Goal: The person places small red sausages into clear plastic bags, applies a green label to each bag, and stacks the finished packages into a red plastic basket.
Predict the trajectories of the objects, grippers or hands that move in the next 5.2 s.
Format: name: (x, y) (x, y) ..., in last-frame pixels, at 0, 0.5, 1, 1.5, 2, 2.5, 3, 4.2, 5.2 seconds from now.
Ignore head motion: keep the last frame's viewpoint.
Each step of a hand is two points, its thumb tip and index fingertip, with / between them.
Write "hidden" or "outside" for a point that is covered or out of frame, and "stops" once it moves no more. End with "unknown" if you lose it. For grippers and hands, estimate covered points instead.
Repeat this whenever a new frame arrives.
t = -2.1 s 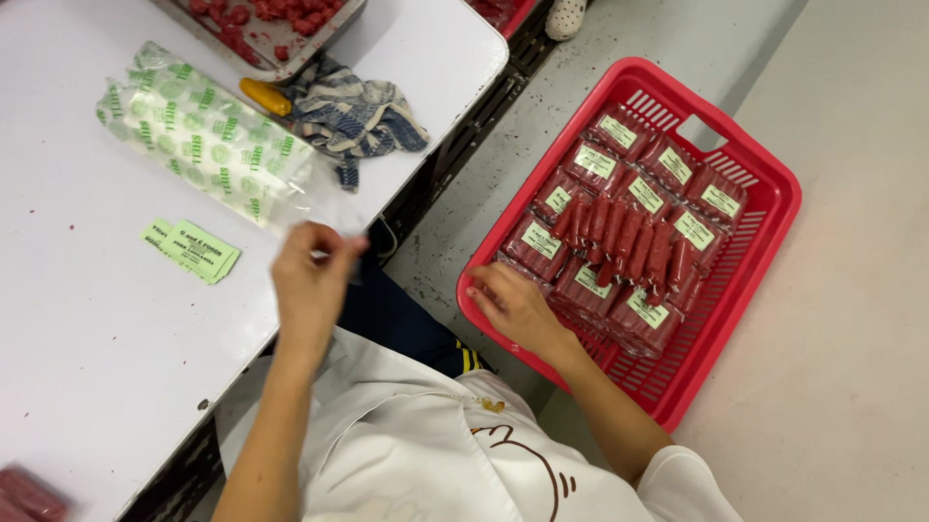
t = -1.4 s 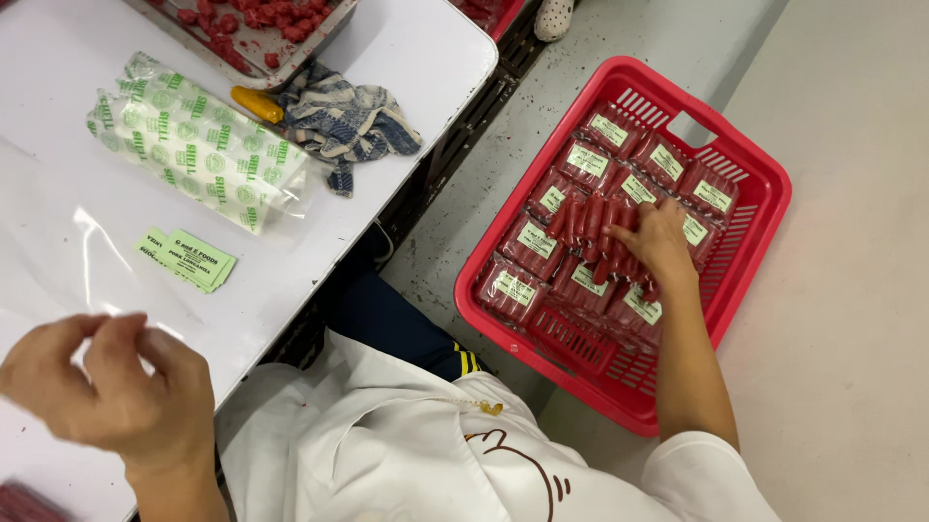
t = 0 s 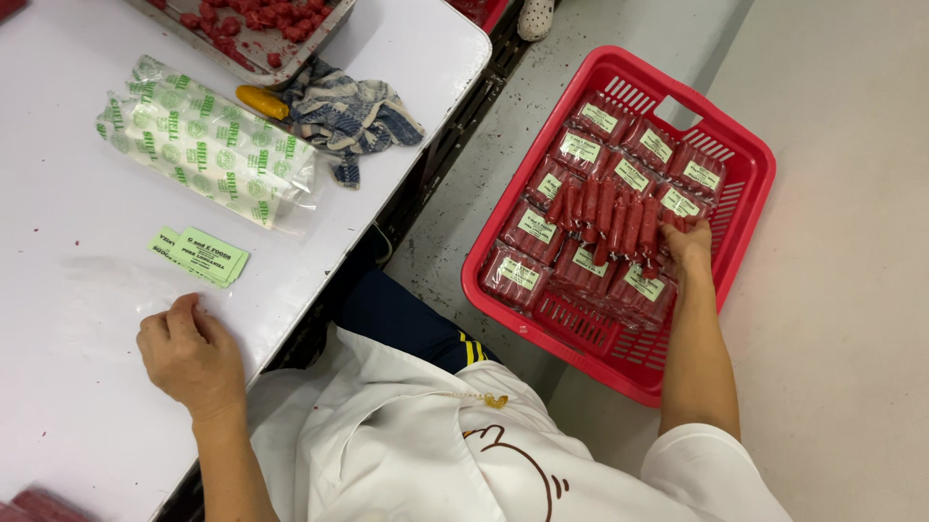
clear plastic bag: (123, 297) (121, 295) (124, 300) (169, 378) (116, 388) (174, 379) (181, 385) (179, 375) (182, 372)
bunch of red sausages: (668, 236) (668, 240) (678, 234) (208, 363) (202, 385) (174, 387) (136, 440) (126, 412) (138, 390)
left hand: (183, 315)/(189, 297) (184, 317)/(189, 298) (177, 301)/(180, 300) (248, 330)/(247, 330) (221, 346)/(218, 343) (245, 333)/(241, 330) (159, 398)/(136, 386) (175, 377)/(158, 374) (129, 400)/(117, 400)
right hand: (663, 222)/(682, 223) (666, 249)/(684, 233) (683, 254)/(698, 218) (268, 316)/(241, 285) (243, 355)/(234, 320) (272, 345)/(253, 334) (210, 389)/(185, 385) (190, 402)/(166, 404) (629, 245)/(628, 220)

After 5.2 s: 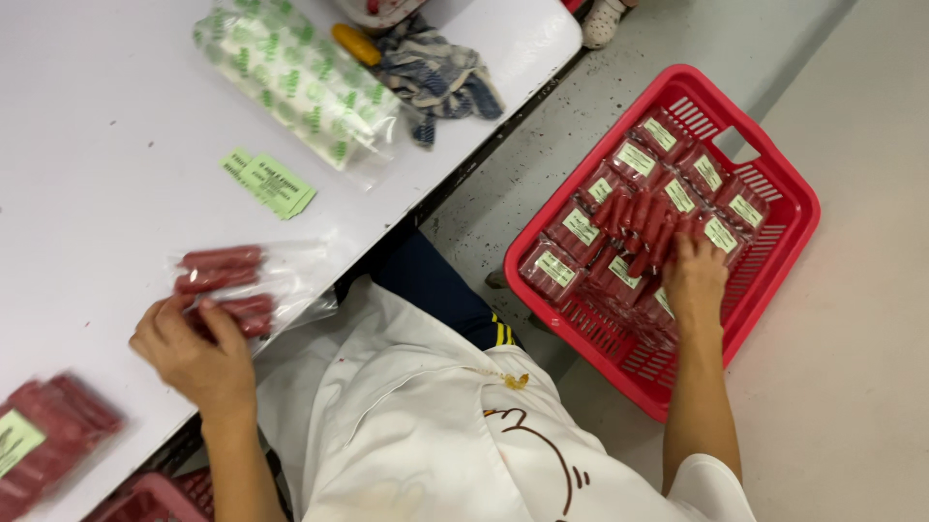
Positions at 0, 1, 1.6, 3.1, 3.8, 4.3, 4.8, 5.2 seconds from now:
clear plastic bag: (247, 287) (211, 313) (174, 338) (133, 359) (176, 320) (169, 329) stops
bunch of red sausages: (225, 290) (206, 313) (163, 336) (120, 354) (159, 314) (149, 322) stops
small red sausage: (681, 239) (265, 283) hidden hidden hidden hidden hidden hidden
green paper label: (277, 186) (277, 186) (277, 186) (277, 186) (277, 186) (264, 200) (328, 286) (242, 309)
left hand: (196, 302)/(184, 300) (215, 311)/(187, 285) (254, 302)/(249, 294) (213, 355)/(210, 354) (237, 269)/(192, 267) (273, 326)/(263, 307) (297, 327)/(269, 306) (234, 357)/(237, 355)
right hand: (676, 259)/(681, 234) (277, 281)/(268, 266) (242, 299)/(200, 286) (217, 308)/(180, 305) (267, 314)/(272, 300) (295, 214)/(277, 206) (345, 275)/(340, 272) (252, 313)/(273, 334)

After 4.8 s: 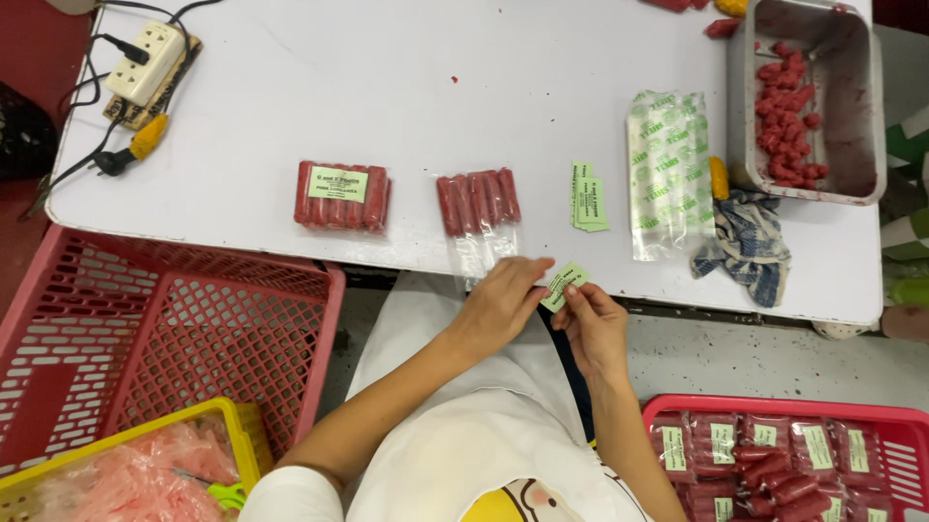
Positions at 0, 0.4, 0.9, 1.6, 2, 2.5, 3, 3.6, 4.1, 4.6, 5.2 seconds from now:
clear plastic bag: (480, 216) (477, 213) (492, 232) (508, 250) (501, 236) (480, 265) (457, 231) (481, 226) (353, 187) (330, 196) (330, 196)
bunch of red sausages: (478, 202) (474, 200) (490, 225) (495, 232) (500, 245) (479, 259) (456, 236) (481, 226) (353, 187) (330, 196) (330, 196)
green paper label: (563, 286) (503, 245) (497, 236) (499, 242) (500, 245) hidden hidden hidden (341, 177) (329, 180) (329, 180)
left hand: (548, 290)/(553, 262) (497, 267)/(496, 268) (470, 257)/(475, 231) (559, 238)/(560, 228) (517, 214)/(504, 192) (467, 289)/(470, 300) (465, 210)/(462, 196) (443, 243)/(445, 216) (296, 166)/(289, 164) (561, 227)/(554, 229) (676, 261)/(676, 256)
right hand: (570, 290)/(569, 285) (510, 253)/(509, 277) (504, 238)/(500, 244) (543, 298)/(533, 291) (527, 225)/(529, 212) (499, 294)/(495, 298) (469, 238)/(463, 224) (479, 244)/(491, 207) (363, 191)/(371, 168) (575, 316)/(567, 303) (630, 390)/(625, 379)

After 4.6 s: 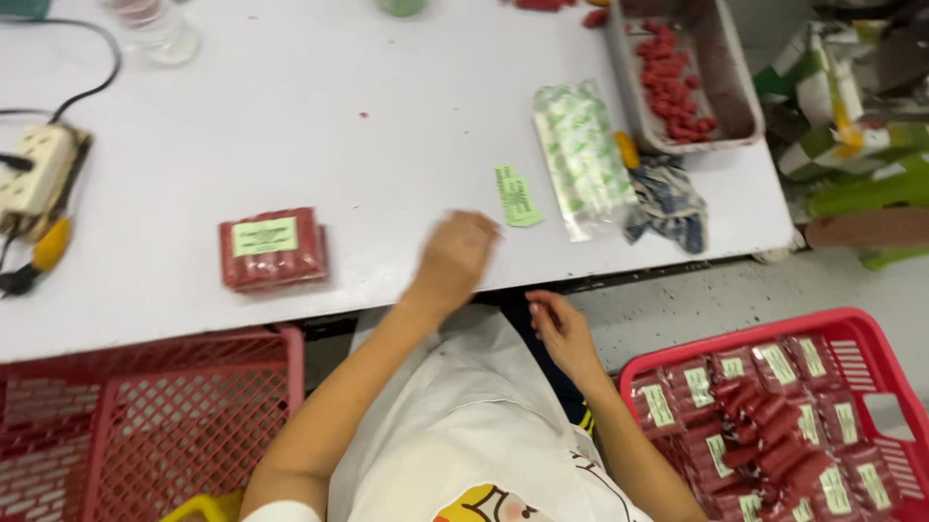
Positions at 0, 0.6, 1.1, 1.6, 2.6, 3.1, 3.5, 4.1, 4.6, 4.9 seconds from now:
clear plastic bag: hidden (608, 191) (635, 303) (491, 189) (486, 197) (491, 194) (498, 197) (487, 209) (416, 219) (395, 223)
bunch of red sausages: hidden (823, 453) (823, 453) (807, 446) (785, 424) (903, 456) (873, 504) (832, 450) (492, 242) (471, 253)
left hand: (499, 229)/(493, 232) (614, 234)/(613, 229) (626, 308)/(613, 295) (493, 233)/(506, 228) (491, 236)/(501, 235) (493, 232)/(504, 232) (506, 235)/(509, 232) (506, 221)/(502, 228) (466, 254)/(473, 240) (448, 221)/(453, 222)
right hand: (536, 308)/(527, 297) (605, 363)/(597, 355) (672, 350)/(664, 344) (765, 398)/(813, 414) (771, 397)/(794, 381) (920, 462)/(920, 445) (886, 492)/(882, 484) (858, 444)/(868, 428) (516, 241)/(522, 221) (480, 267)/(484, 239)

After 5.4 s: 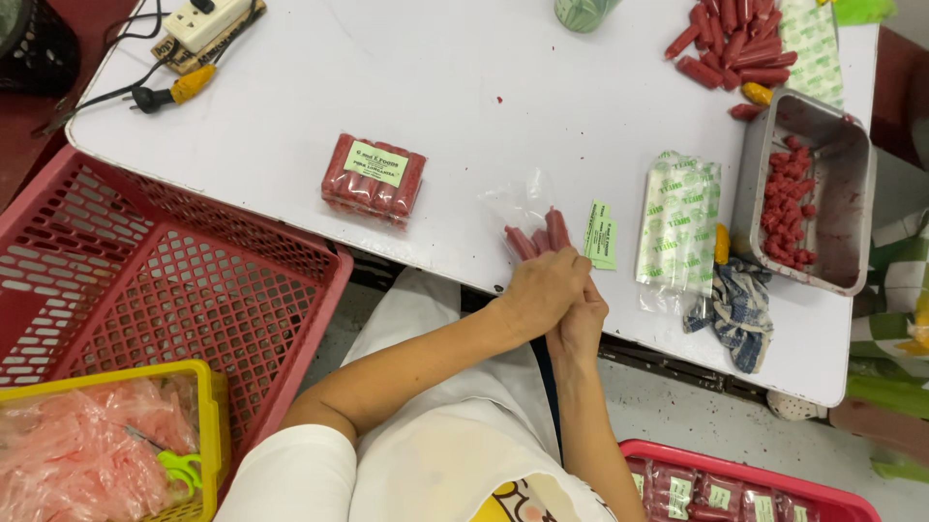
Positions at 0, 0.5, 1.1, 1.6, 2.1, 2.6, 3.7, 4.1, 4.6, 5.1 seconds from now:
clear plastic bag: (527, 215) (521, 251) (538, 266) (529, 268) (531, 256) (532, 251) (531, 247) (535, 254) (528, 245) (534, 250)
bunch of red sausages: (539, 239) (522, 259) (532, 262) (521, 263) (523, 252) (527, 248) (528, 242) (526, 239) (516, 233) (520, 241)
small red sausage: hidden hidden hidden hidden hidden hidden hidden hidden outside (551, 265)
left hand: (573, 275)/(573, 274) (583, 301)/(605, 290) (526, 259)/(524, 240) (521, 237)/(521, 227) (495, 230)/(511, 220) (508, 241)/(504, 234) (519, 246)/(516, 227) (522, 241)/(523, 214) (497, 219)/(503, 205) (499, 236)/(509, 216)
right hand: (567, 272)/(567, 259) (561, 299)/(559, 280) (525, 299)/(541, 255) (516, 283)/(530, 247) (529, 257)/(537, 251) (535, 250)/(551, 258) (545, 271)/(525, 251) (684, 442)/(688, 417) outside (552, 271)/(560, 264)

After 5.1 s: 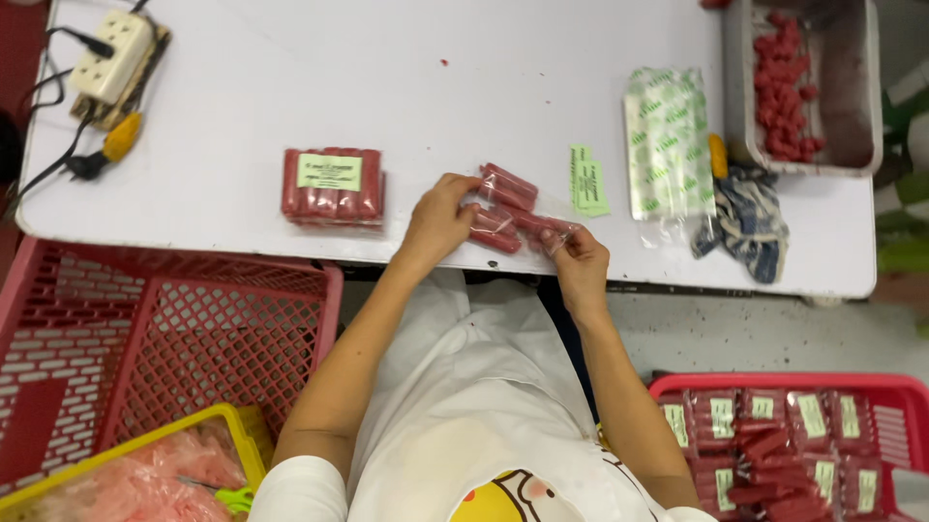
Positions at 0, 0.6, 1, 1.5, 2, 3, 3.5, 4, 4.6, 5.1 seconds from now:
clear plastic bag: (515, 213) (484, 206) (483, 204) (476, 201) (494, 201) (480, 203) (483, 206) (479, 203) (490, 224) (501, 224)
bunch of red sausages: (499, 207) (480, 194) (478, 191) (474, 189) (491, 188) (477, 190) (479, 191) (475, 190) (481, 212) (496, 219)
green paper label: (588, 186) (588, 186) (588, 186) (588, 186) (588, 186) (588, 186) (582, 198) (552, 269) (511, 221) (505, 220)
left hand: (476, 207)/(482, 183) (474, 207)/(482, 182) (503, 222)/(503, 204) (507, 235)/(507, 228) (521, 190)/(521, 191) (483, 256)/(489, 238) (592, 225)/(574, 187) (547, 264)/(557, 247) (504, 258)/(520, 246) (484, 243)/(484, 230)
right hand: (538, 231)/(545, 222) (505, 259)/(499, 236) (512, 245)/(530, 194) (511, 216)/(511, 209) (537, 248)/(531, 245) (548, 239)/(556, 199) (603, 213)/(601, 197) (567, 265)/(564, 267) (517, 234)/(521, 252) (538, 256)/(536, 236)

